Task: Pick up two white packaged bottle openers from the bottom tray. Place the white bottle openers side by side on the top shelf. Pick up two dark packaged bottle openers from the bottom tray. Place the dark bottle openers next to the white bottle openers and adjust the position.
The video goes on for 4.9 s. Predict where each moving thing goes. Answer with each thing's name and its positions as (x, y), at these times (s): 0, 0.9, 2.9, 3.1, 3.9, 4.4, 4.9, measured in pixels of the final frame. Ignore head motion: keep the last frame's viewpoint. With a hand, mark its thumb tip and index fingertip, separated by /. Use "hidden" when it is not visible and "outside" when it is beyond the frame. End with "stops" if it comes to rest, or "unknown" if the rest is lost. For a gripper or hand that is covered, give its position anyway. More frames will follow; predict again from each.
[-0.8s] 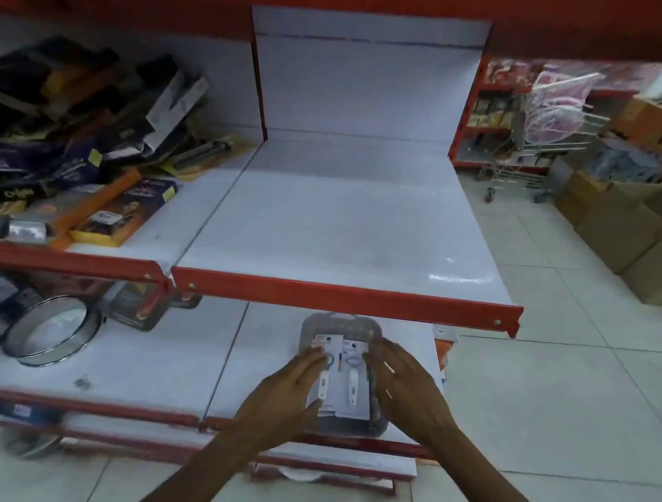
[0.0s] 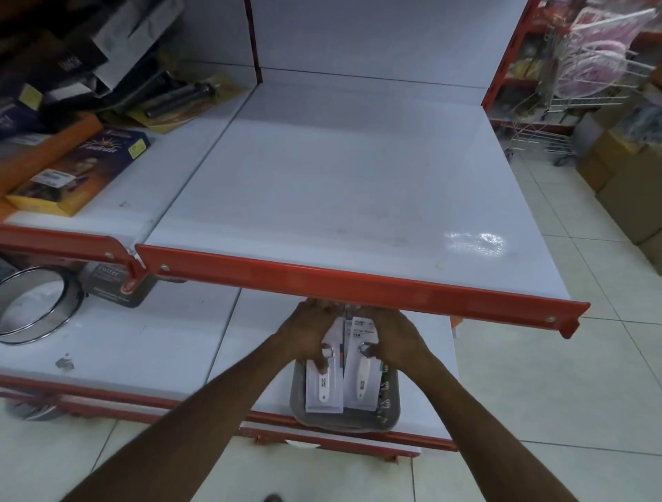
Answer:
white packaged bottle opener: (325, 372) (299, 194) (314, 223) (314, 223) (314, 223) (314, 223) hidden
white packaged bottle opener: (362, 366) (390, 204) (376, 233) stops
dark packaged bottle opener: hidden (334, 369) (333, 366) (335, 369) (421, 218) (438, 231) (442, 240)
dark packaged bottle opener: hidden (369, 368) hidden (366, 366) (537, 218) (486, 238) (499, 247)
left hand: (330, 370)/(345, 306) (309, 130)/(311, 115) (329, 375)/(335, 314) (333, 369)/(335, 309) (410, 170)/(395, 115) (436, 194)/(427, 174) (445, 258)/(441, 205)
right hand: (359, 356)/(355, 315) (401, 135)/(387, 123) unknown

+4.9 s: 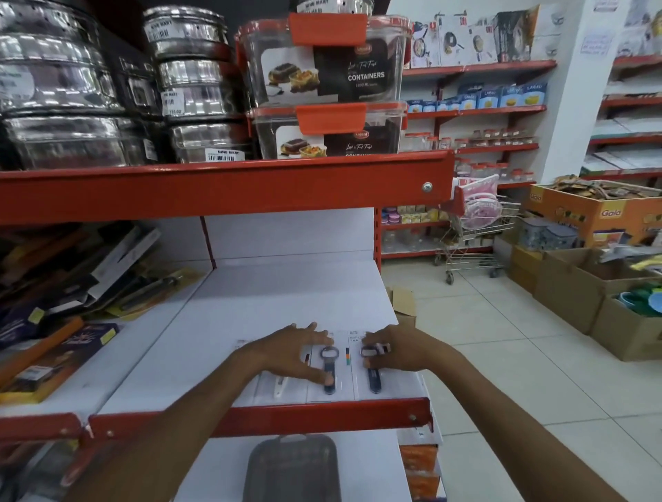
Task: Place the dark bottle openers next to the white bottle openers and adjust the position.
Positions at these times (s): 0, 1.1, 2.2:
white packaged bottle opener: hidden (237, 382) (249, 374)
dark packaged bottle opener: (373, 365) (374, 380) (375, 380)
left hand: (332, 381)/(334, 341) (282, 398)/(296, 343) (247, 401)/(259, 343)
right hand: (365, 364)/(367, 346) (333, 375)/(336, 350) (313, 375)/(313, 351)

